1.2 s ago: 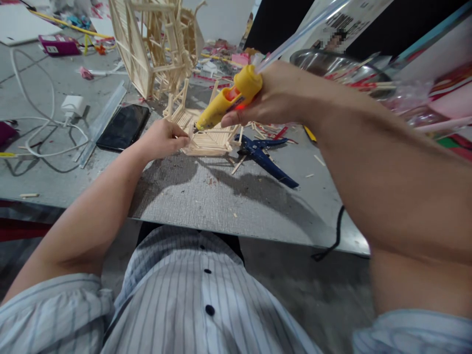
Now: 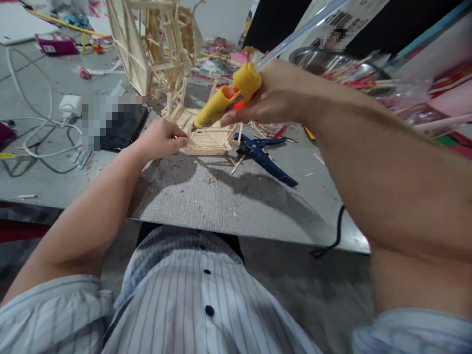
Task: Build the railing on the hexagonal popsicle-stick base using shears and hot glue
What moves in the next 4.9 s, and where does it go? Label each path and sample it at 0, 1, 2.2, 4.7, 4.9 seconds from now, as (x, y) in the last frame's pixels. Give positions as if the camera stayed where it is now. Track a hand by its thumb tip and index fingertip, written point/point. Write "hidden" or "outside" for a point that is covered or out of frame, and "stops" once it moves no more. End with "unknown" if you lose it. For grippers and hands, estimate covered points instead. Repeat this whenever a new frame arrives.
yellow hot glue gun: (231, 95) (232, 93) (241, 101) (319, 150) (330, 155)
left hand: (185, 142)/(186, 145) (187, 143)/(184, 149) (186, 143)/(185, 147) (165, 104)/(168, 121) (168, 104)/(169, 124)
right hand: (216, 126)/(215, 111) (216, 121)/(226, 110) (224, 128)/(239, 118) (312, 140)/(312, 146) (265, 147)/(265, 149)

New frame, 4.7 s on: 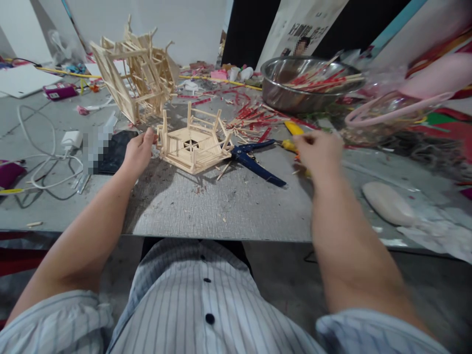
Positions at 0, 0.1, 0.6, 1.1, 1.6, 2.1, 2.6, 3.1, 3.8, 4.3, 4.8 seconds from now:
yellow hot glue gun: (296, 150) (307, 153) stops
hexagonal popsicle-stick base: (192, 146) (192, 146) (191, 147) (196, 152) (196, 152) (195, 154) (195, 155) (194, 155) (195, 155) (195, 155) (194, 150)
left hand: (151, 130)/(157, 142) (153, 129)/(158, 145) (169, 150)/(163, 162) (178, 183)/(186, 178) (158, 148)/(161, 144) (163, 163)/(164, 164) (164, 168)/(166, 170) (170, 170)/(170, 174) (175, 182)/(177, 179) (178, 186)/(180, 180) (171, 176)/(173, 171)
right hand: (291, 142)/(292, 147) (247, 154)/(248, 156) (227, 160)/(229, 146) (232, 160)/(230, 145) (229, 163)/(229, 158) (233, 157)/(229, 149) (230, 163)/(231, 156) (232, 153)/(235, 154) (234, 152)/(235, 153) (234, 151)/(233, 152) (236, 149)/(236, 149)

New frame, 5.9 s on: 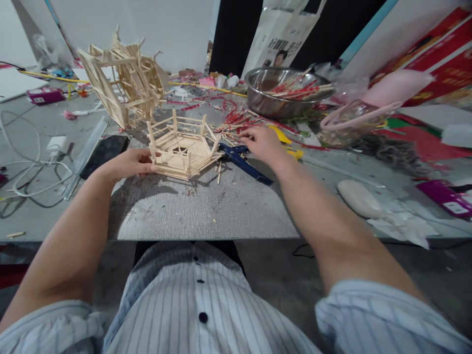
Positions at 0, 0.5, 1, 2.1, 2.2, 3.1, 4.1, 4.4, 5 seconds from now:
thin wooden stick: hidden hidden hidden (214, 146) (215, 147) (201, 155) (198, 155) stops
left hand: (159, 172)/(161, 160) (162, 165)/(161, 164) (163, 165)/(160, 165) (169, 144)/(168, 144) (179, 155)/(177, 148) (189, 159)/(187, 162) (180, 161)/(188, 148) (179, 162)/(188, 149) (183, 159)/(183, 163)
right hand: (240, 139)/(235, 138) (234, 135)/(232, 135) (233, 149)/(228, 148) (216, 148)/(216, 151) (216, 148)/(215, 151) (209, 148)/(210, 152) (212, 150)/(208, 154) (209, 153)/(205, 157) (206, 154)/(203, 158)

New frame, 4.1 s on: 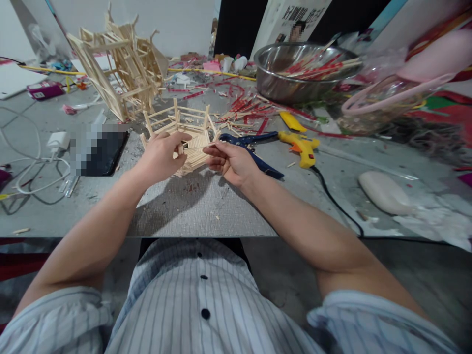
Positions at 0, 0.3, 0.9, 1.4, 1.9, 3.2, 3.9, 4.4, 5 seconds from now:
hexagonal popsicle-stick base: (181, 146) (180, 145) (179, 145) (179, 145) (178, 145) (177, 147) (177, 147) (181, 148) (167, 141)
thin wooden stick: (199, 148) (197, 150) (198, 150) (199, 148) (197, 148) (197, 150) (196, 149) (204, 149) (216, 148)
left hand: (180, 155)/(189, 140) (179, 156)/(188, 141) (184, 152)/(183, 157) (182, 153)/(179, 158) (180, 156)/(179, 154) (178, 156)/(175, 158) (177, 157)/(173, 159) (190, 149)/(190, 140) (212, 151)/(212, 158)

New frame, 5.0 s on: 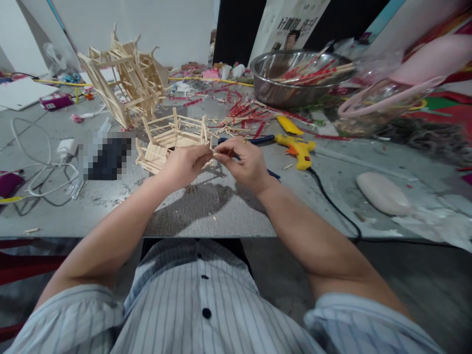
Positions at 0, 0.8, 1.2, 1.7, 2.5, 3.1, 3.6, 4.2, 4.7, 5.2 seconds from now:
blue shears: (258, 144) (240, 145) (268, 88) (273, 82) (285, 94) (220, 144) (217, 149) stops
thin wooden stick: (212, 151) (200, 144) (204, 148) (207, 153) (206, 146) (198, 140) (196, 144) stops
left hand: (208, 154)/(209, 162) (195, 148)/(195, 156) (202, 150)/(202, 156) (204, 154)/(204, 162) (205, 150)/(206, 156) (197, 145)/(195, 154) (195, 150)/(192, 159) (201, 145)/(191, 161) (202, 143)/(190, 162) (199, 146)/(193, 155)
right hand: (212, 154)/(212, 154) (245, 156)/(255, 159) (264, 111)/(271, 125) (281, 105)/(252, 139) (238, 140)/(248, 127) (221, 164)/(222, 135) (220, 166)/(217, 140) (221, 167)/(217, 145) (220, 169)/(215, 150) (218, 169)/(213, 151)

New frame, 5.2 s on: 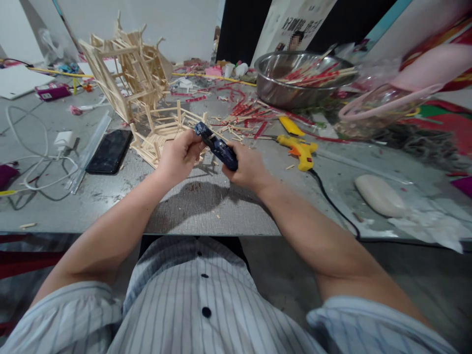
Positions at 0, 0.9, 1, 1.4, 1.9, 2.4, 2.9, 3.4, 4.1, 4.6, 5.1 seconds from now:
blue shears: (218, 147) (218, 147) (218, 148) (218, 147) (219, 142) (234, 135) (230, 143) (221, 137) (215, 141) stops
thin wooden stick: (201, 142) (201, 142) (201, 142) (201, 143) (204, 141) (207, 143) (210, 146) (205, 152) (205, 152) stops
left hand: (206, 143)/(198, 151) (217, 146)/(198, 157) (217, 147)/(195, 158) (217, 144)/(203, 155) (205, 142)/(199, 154) (204, 148)/(203, 155) (207, 152)/(208, 156) (215, 155)/(205, 165) (225, 158)/(198, 164) (218, 144)/(195, 164) (227, 152)/(204, 159)
right hand: (221, 168)/(217, 149) (221, 169)/(217, 144) (222, 168)/(217, 144) (221, 168)/(216, 151) (221, 164)/(219, 154) (229, 153)/(243, 134) (223, 160)/(241, 141) (214, 159)/(228, 128) (205, 169)/(217, 137) stops

